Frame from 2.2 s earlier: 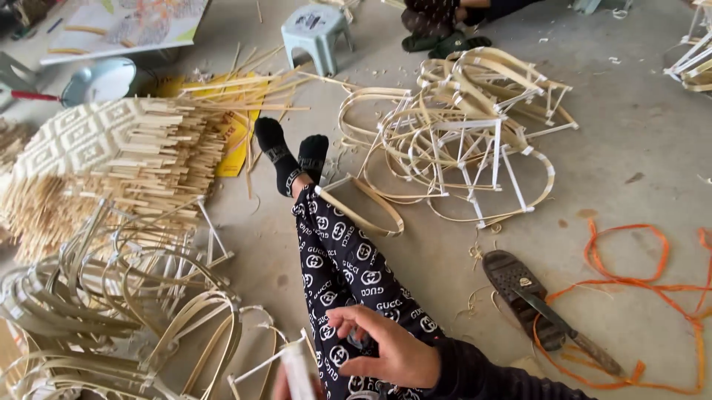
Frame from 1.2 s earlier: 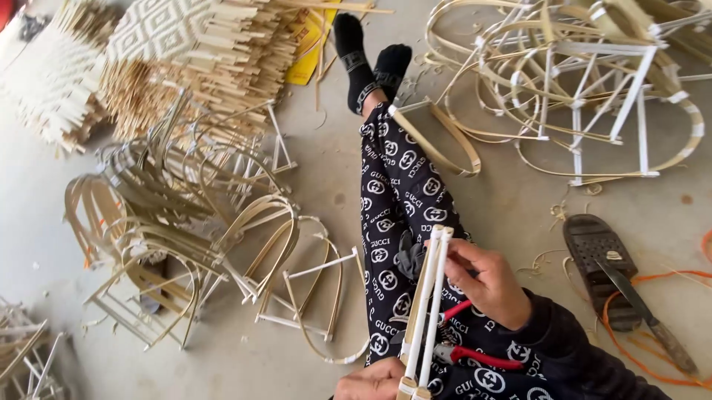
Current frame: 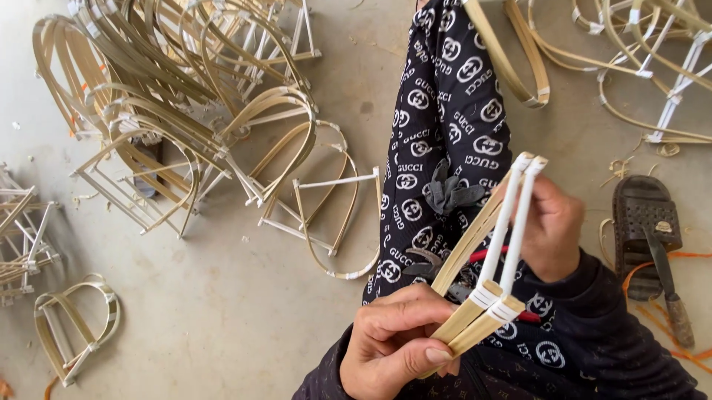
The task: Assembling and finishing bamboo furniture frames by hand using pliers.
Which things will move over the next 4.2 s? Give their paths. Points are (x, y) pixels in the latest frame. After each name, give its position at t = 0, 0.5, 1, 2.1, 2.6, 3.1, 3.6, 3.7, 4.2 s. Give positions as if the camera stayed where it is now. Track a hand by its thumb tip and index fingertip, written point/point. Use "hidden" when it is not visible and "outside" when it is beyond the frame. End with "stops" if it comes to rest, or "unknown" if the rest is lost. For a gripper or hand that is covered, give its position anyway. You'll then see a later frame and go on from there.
U-shaped bamboo frame with white crossbars: (484, 261) (495, 171) hidden hidden hidden hidden hidden hidden hidden
U-shaped bamboo frame with white crossbars: (339, 222) (339, 222) (350, 218) (344, 264) (452, 253) (378, 252) (424, 288) (411, 295) (363, 312)
left hand: (441, 350)/(462, 319) (297, 236)/(297, 211) (305, 212)/(296, 203) (344, 220)/(345, 208) (390, 207)/(391, 193) (402, 212)/(406, 196) (390, 226)/(394, 216) (381, 227)/(385, 212) (410, 249)/(426, 238)
right hand: (504, 191)/(502, 189) (598, 161)/(578, 160) (561, 164)/(549, 160) (478, 228)/(466, 211) (409, 225)/(408, 206) (431, 232)/(426, 231) (445, 251)/(434, 239) (460, 248)/(456, 250) (504, 194)/(502, 199)

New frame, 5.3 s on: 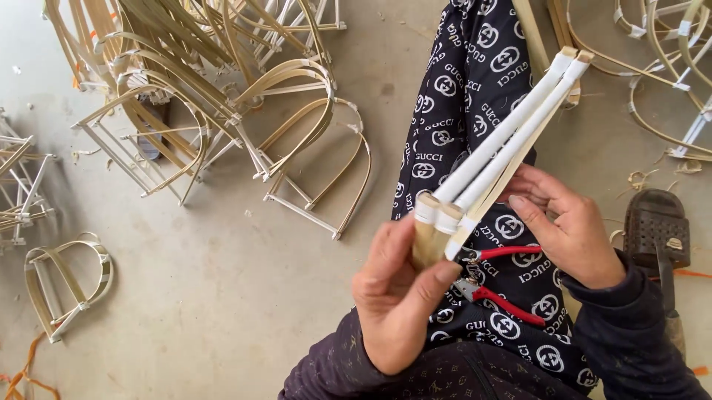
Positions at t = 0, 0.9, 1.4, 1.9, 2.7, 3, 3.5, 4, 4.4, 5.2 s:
U-shaped bamboo frame with white crossbars: (489, 167) (322, 245) (373, 248) (414, 249) (465, 332) (449, 332) (451, 341) (375, 297) (454, 268) (498, 312)
red-handled pruning pliers: (478, 276) (478, 276) (502, 255) (556, 263) (507, 267) (511, 271) (507, 282) (478, 267) (461, 284) (461, 284)
gray work glove rag: (475, 180) (475, 180) (475, 180) (475, 180) (475, 180) (475, 180) (475, 180) (475, 180) (464, 186) (443, 311)
left hand: (449, 268)/(420, 211) (336, 225)/(348, 212) unknown
right hand: (514, 201)/(509, 163) (461, 313)/(458, 247) (495, 268)/(491, 212) (513, 276)/(528, 226) (511, 278)/(513, 228) (527, 306)/(504, 237) (509, 295)/(497, 250) (469, 298)/(476, 239) (460, 210)/(461, 180) (453, 329)/(442, 304)

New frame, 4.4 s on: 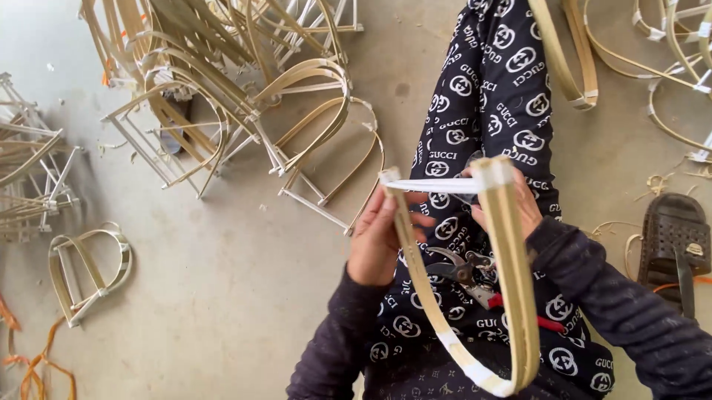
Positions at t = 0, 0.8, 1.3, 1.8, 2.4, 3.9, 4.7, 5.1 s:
U-shaped bamboo frame with white crossbars: (462, 267) (506, 310) (507, 309) (507, 309) (499, 311) (467, 296) (527, 217) (558, 234)
gray work glove rag: (472, 187) (451, 309) (473, 267) (463, 312) (497, 356) (510, 307) (499, 255) (494, 229)
left hand: (387, 199)/(401, 177) (431, 235)/(452, 208) (441, 232)/(465, 202) (435, 236)/(456, 207) (423, 233)/(445, 209) (371, 233)/(369, 190) (467, 322)/(448, 251) (480, 268)/(478, 224)
right hand: (467, 210)/(468, 181) (460, 328)/(449, 303) (476, 287)/(475, 251) (466, 322)/(462, 301) (510, 364)/(490, 348) (515, 320)/(499, 297) (513, 240)/(491, 219) (469, 234)/(474, 215)

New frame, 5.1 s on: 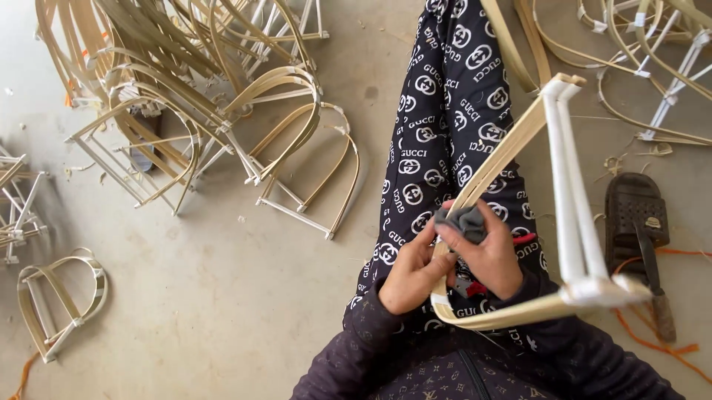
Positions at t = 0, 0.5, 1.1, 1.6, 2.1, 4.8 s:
U-shaped bamboo frame with white crossbars: (523, 222) (462, 193) (477, 210) (491, 249) (365, 152) hidden
gray work glove rag: (464, 222) (508, 131) (524, 126) (484, 172) (438, 232) (444, 199)
left hand: (454, 261)/(450, 219) (445, 266)/(456, 258) (444, 274)/(458, 256) (412, 220)/(436, 214) (354, 267)/(377, 261) (283, 156)/(300, 158)
right hand: (442, 229)/(446, 211) (472, 137)/(492, 114) (481, 142)/(492, 136) (470, 185)/(483, 172) (447, 225)/(422, 218) (560, 143)/(551, 141)

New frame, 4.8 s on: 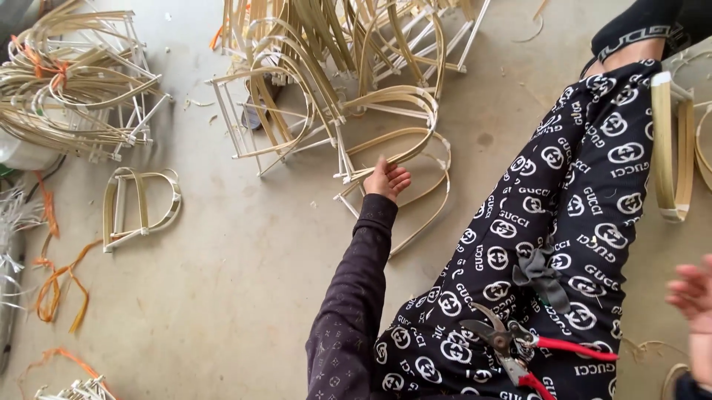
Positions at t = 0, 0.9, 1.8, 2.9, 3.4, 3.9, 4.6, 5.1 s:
U-shaped bamboo frame with white crossbars: (386, 128) (528, 226) (495, 268) (507, 301) (547, 357) (515, 290) (620, 330) (632, 341)
gray work glove rag: (540, 276) (540, 276) (540, 276) (540, 276) (540, 276) (574, 288) (518, 322) (539, 318)
left hand: (382, 158)/(395, 166) (486, 316)/(469, 313) (460, 235)/(472, 223) (449, 265)/(457, 229) (505, 344)/(518, 282) (480, 341)/(494, 340) (504, 333)/(516, 319) (512, 331)/(525, 304)
right hand: (695, 282)/(684, 274) (584, 241)/(563, 213) outside/(580, 379) (554, 335)/(553, 306) (605, 310)/(586, 296) (560, 298)/(571, 256) (504, 320)/(512, 301) (521, 306)/(548, 303)

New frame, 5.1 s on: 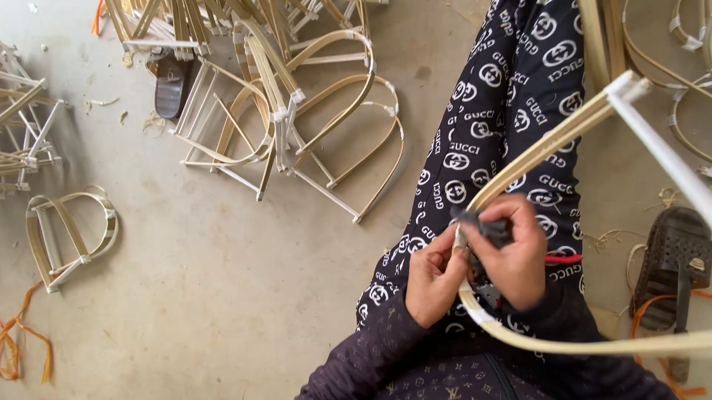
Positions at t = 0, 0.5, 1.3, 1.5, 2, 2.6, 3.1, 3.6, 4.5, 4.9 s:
U-shaped bamboo frame with white crossbars: (567, 222) (566, 210) (574, 210) (579, 214) (584, 237) (586, 244) (584, 244) (497, 101) (536, 191) (515, 183)
gray work glove rag: (485, 229) (483, 219) (497, 220) (535, 167) (573, 147) (562, 172) (548, 186) (515, 227) (523, 146) (476, 203)
left hand: (464, 249)/(471, 220) (461, 247)/(469, 219) (471, 255)/(471, 215) (476, 263)/(478, 223) (476, 280)/(484, 244) (473, 285)/(486, 254) (472, 283)/(483, 249) (412, 214)/(405, 195) (484, 304)/(489, 301) (464, 293)/(466, 291)
right hand: (465, 222)/(488, 211) (468, 225)/(472, 209) (480, 218)/(506, 203) (511, 168)/(549, 154) (544, 144)/(560, 122) (543, 165)/(547, 149) (530, 172)/(527, 161) (532, 214)/(513, 193) (514, 151)/(530, 154) (480, 199)/(480, 191)

